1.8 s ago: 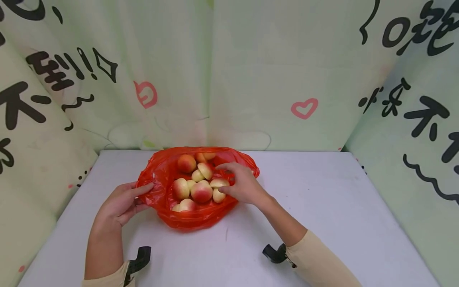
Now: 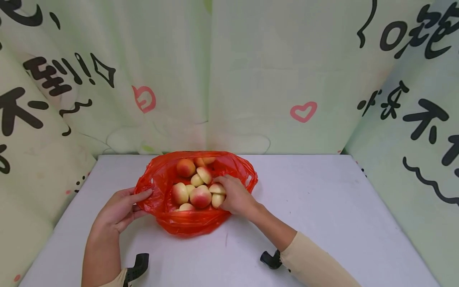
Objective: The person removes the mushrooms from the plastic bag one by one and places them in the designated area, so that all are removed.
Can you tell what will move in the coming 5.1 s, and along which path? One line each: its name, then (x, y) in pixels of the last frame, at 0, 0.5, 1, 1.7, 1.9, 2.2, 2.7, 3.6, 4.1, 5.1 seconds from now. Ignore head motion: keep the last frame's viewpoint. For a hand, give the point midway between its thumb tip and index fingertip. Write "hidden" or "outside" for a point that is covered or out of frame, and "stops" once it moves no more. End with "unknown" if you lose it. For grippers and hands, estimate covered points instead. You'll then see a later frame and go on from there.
pink-capped toy mushroom: (218, 195) (218, 194) (218, 189) (222, 184) (225, 182) (228, 180) (238, 171) (262, 162) (271, 162) (273, 175)
left hand: (160, 186) (159, 187) (159, 186) (156, 185) (155, 185) (154, 185) stops
right hand: (220, 193) (220, 192) (222, 188) (225, 182) (228, 181) (231, 179) (241, 170) (266, 161) (275, 160) (275, 173)

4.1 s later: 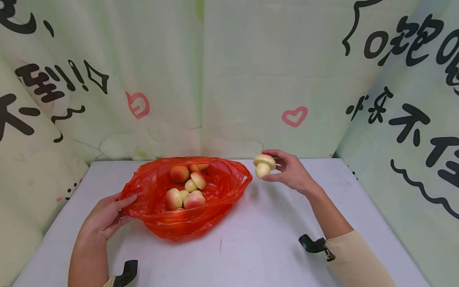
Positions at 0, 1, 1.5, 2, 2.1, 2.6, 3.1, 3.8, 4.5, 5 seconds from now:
pink-capped toy mushroom: (264, 166) (266, 179) (266, 181) (265, 182) (265, 181) (264, 182) (261, 182) (266, 182) stops
right hand: (268, 164) (268, 177) (268, 179) (269, 180) (269, 179) (269, 178) (267, 179) (271, 179) (273, 176) (262, 166)

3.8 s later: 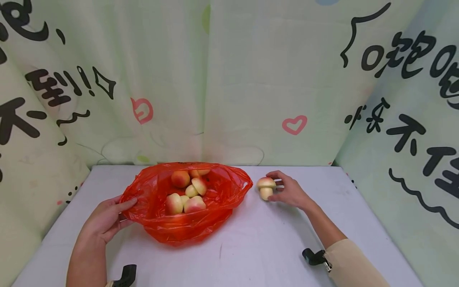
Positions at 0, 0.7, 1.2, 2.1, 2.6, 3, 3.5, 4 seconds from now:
right hand: (271, 185) (273, 182) (262, 172) (223, 179) (210, 186) (204, 194) (201, 201) (200, 204)

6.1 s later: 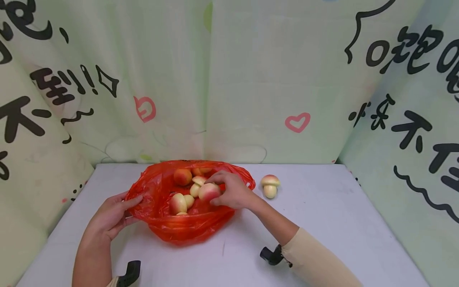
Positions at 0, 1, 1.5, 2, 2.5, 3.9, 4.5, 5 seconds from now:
pink-capped toy mushroom: (209, 193) (226, 186) (232, 183) (240, 178) (248, 175) (273, 177) (281, 181) (287, 187)
right hand: (215, 191) (230, 184) (237, 182) (244, 178) (253, 175) (276, 176) (285, 179) (290, 185)

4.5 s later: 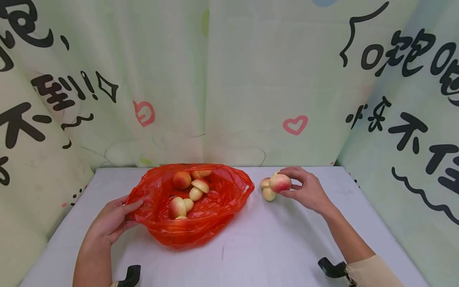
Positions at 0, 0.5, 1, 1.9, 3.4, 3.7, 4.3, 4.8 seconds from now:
pink-capped toy mushroom: (280, 183) (286, 189) (285, 197) (283, 201) stops
right hand: (283, 182) (289, 188) (288, 195) (287, 198) (288, 187) (288, 185) (283, 178) (275, 176)

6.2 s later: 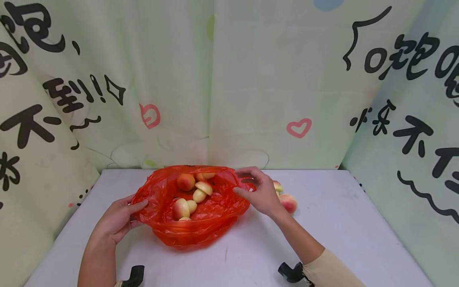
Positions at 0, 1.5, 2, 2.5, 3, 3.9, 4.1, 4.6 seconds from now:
right hand: (241, 179) (198, 202) (193, 214) (192, 219) (192, 223) (191, 224) (191, 224) (194, 220)

